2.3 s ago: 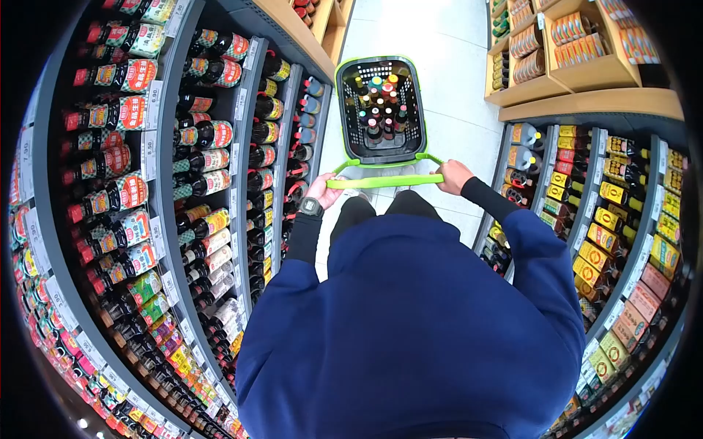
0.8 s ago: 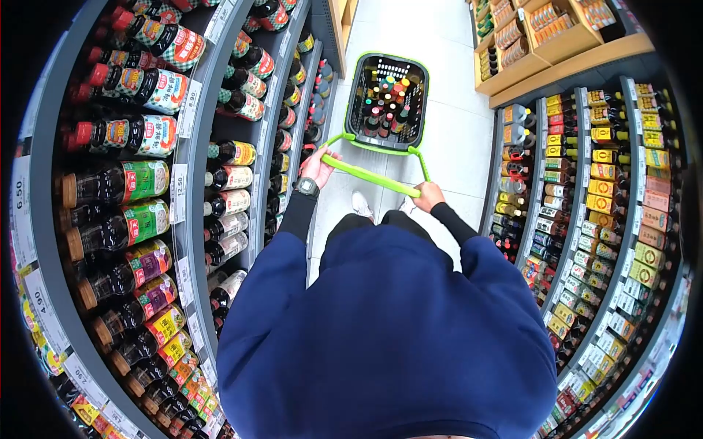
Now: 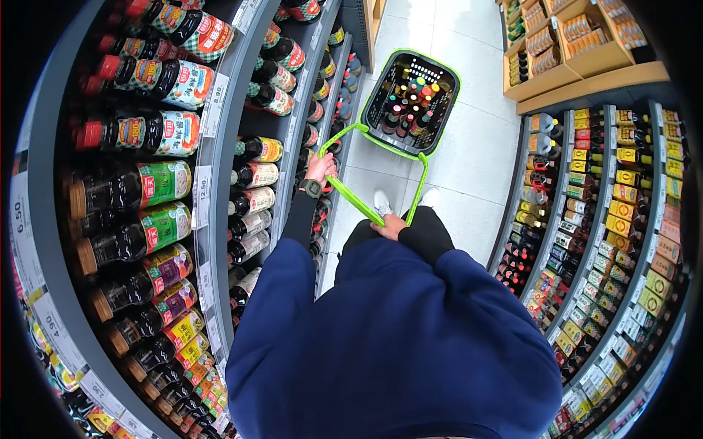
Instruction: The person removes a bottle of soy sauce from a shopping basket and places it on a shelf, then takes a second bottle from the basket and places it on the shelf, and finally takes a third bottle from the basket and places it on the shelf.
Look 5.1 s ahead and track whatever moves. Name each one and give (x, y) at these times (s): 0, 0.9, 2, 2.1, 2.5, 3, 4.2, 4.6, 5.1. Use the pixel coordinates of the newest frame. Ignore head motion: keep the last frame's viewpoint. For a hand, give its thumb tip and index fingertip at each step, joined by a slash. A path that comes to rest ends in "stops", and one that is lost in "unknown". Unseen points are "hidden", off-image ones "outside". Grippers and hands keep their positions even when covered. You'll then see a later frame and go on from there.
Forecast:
black shopping basket with green handle: (409, 103) (413, 91) (431, 56) (430, 56) (425, 57) (417, 60) (419, 66) stops
large red-capped soy sauce bottle: (391, 120) (391, 120) (391, 120) (391, 120) (391, 120) (391, 120) (391, 120) (391, 120) (387, 105)
left hand: (332, 154)/(328, 154) (331, 113)/(329, 114) (361, 41)/(361, 43) (367, 46)/(361, 45) (376, 48)/(368, 46) (362, 55)/(358, 57) (428, 33)/(426, 32) (431, 51)/(430, 53) (413, 71)/(411, 75)
right hand: (371, 225)/(383, 227) (369, 192)/(373, 197) (405, 100)/(411, 108) (401, 95)/(407, 103) (379, 84)/(388, 95) (370, 86)/(379, 94) (425, 87)/(425, 96) (429, 71)/(431, 75) (403, 64)/(403, 64)

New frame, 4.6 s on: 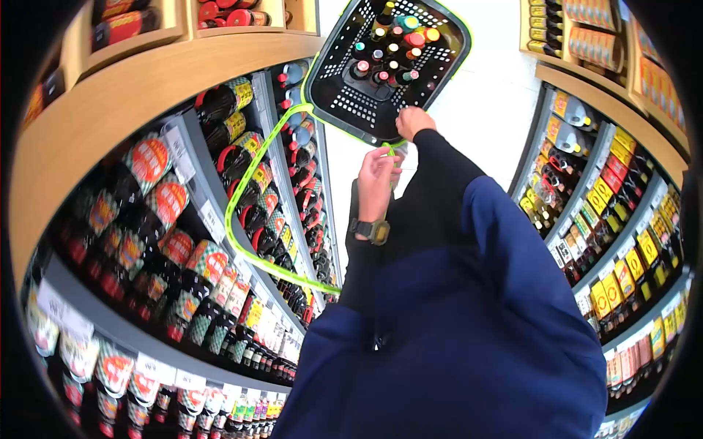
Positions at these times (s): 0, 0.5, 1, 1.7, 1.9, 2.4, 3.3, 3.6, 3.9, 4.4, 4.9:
large red-capped soy sauce bottle: (358, 71) (354, 66) (354, 70) (386, 86) (417, 115) (384, 273) (321, 405) (304, 387) (304, 382) (310, 356) (243, 395)
left hand: (389, 159)/(389, 150) (375, 104)/(374, 103) (359, 108)/(362, 104) (378, 130)/(378, 126) (374, 144)/(372, 137) (316, 266)/(320, 220) (292, 360)/(306, 348) (295, 359)/(303, 343) (295, 374)/(299, 349) (315, 334)/(334, 318) (244, 367)/(238, 352)
right hand: (398, 120)/(404, 119) (360, 69)/(360, 67) (360, 74)/(365, 76) (401, 119)/(408, 121) (433, 167)/(440, 164) (416, 315)/(422, 304) outside outside/(258, 429) (223, 423)/(235, 407) (212, 389)/(222, 386) (241, 425)/(248, 429)

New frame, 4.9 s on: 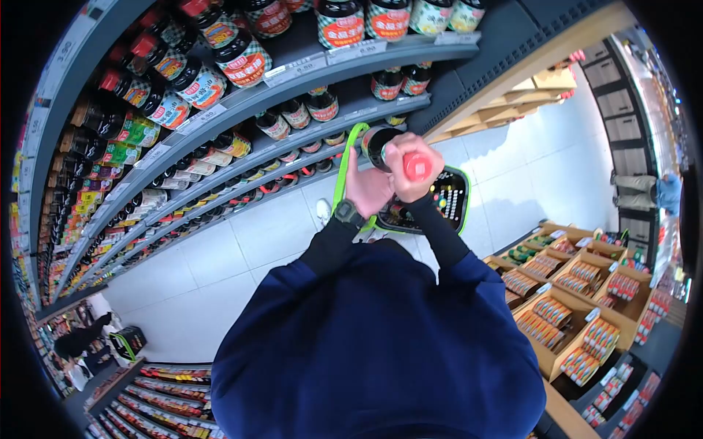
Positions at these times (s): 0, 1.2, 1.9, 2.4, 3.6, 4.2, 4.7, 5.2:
large red-capped soy sauce bottle: (390, 151) (367, 104) (366, 95) (357, 94) (369, 75) stops
left hand: (350, 146)/(399, 149) (338, 98)/(362, 93) (346, 100)/(369, 100) (348, 112)/(347, 106) (350, 126)/(359, 123) (411, 215)/(418, 215) (403, 225)/(407, 227) (401, 224)/(400, 228)
right hand: (393, 147)/(397, 155) (357, 109)/(357, 103) (359, 74)/(364, 63) (356, 69)/(358, 61) (395, 108)/(399, 101) (437, 276)/(431, 281) (422, 246)/(416, 252) (417, 233)/(413, 241)

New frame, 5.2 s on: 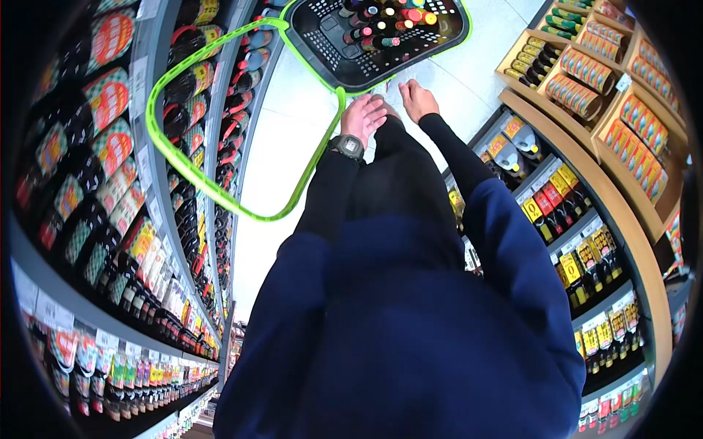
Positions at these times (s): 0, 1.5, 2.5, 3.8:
red-capped soy sauce bottle with orange checkered label: (356, 35) (351, 46) (392, 210) (240, 220)
left hand: (366, 98)/(371, 98) (349, 52)/(344, 55) (354, 211)/(358, 159) (215, 299)/(257, 310)
right hand: (403, 84)/(408, 95) (357, 58)/(362, 73) (445, 280)/(448, 239) (99, 397)/(109, 395)

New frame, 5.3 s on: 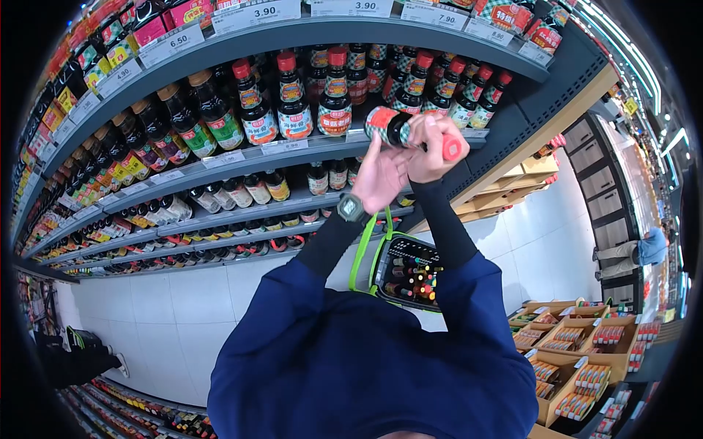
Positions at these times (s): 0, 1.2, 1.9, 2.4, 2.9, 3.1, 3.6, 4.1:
red-capped soy sauce bottle with orange checkered label: (402, 130) (373, 100) (362, 98) (370, 106) hidden hidden hidden hidden
left hand: (374, 130)/(415, 145) (376, 131)/(390, 125) (357, 211)/(362, 206) (338, 257)/(343, 256) (328, 274)/(333, 274) (331, 272)/(336, 271) (348, 286)/(349, 282) (343, 293)/(346, 292)
right hand: (430, 119)/(425, 139) (361, 55)/(363, 72) (382, 89)/(397, 66) (360, 242)/(369, 244) (346, 260)/(344, 269) (344, 268)/(345, 277) (368, 296)/(368, 305) (339, 319)/(345, 328)

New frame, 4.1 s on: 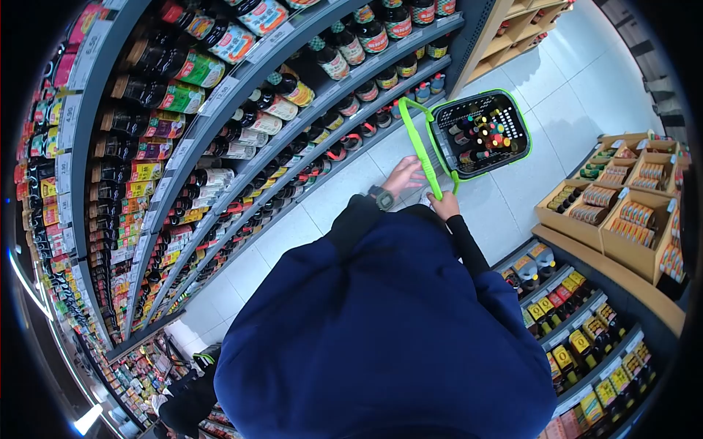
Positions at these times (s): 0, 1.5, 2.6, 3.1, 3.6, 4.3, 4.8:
black shopping basket with green handle: (480, 134) (427, 151) (419, 150) (421, 149) stops
left hand: (419, 161)/(422, 159) (320, 173)/(326, 174) (318, 170)/(325, 167) (323, 172)/(332, 172) (302, 172)/(308, 168) (398, 176)/(399, 172) (417, 173)/(417, 172)
right hand: (427, 194)/(437, 202) (334, 214)/(348, 220) (317, 210)/(325, 212) (319, 209)/(332, 207) (382, 207)/(371, 217) (446, 191)/(445, 199) (433, 168)/(436, 168)

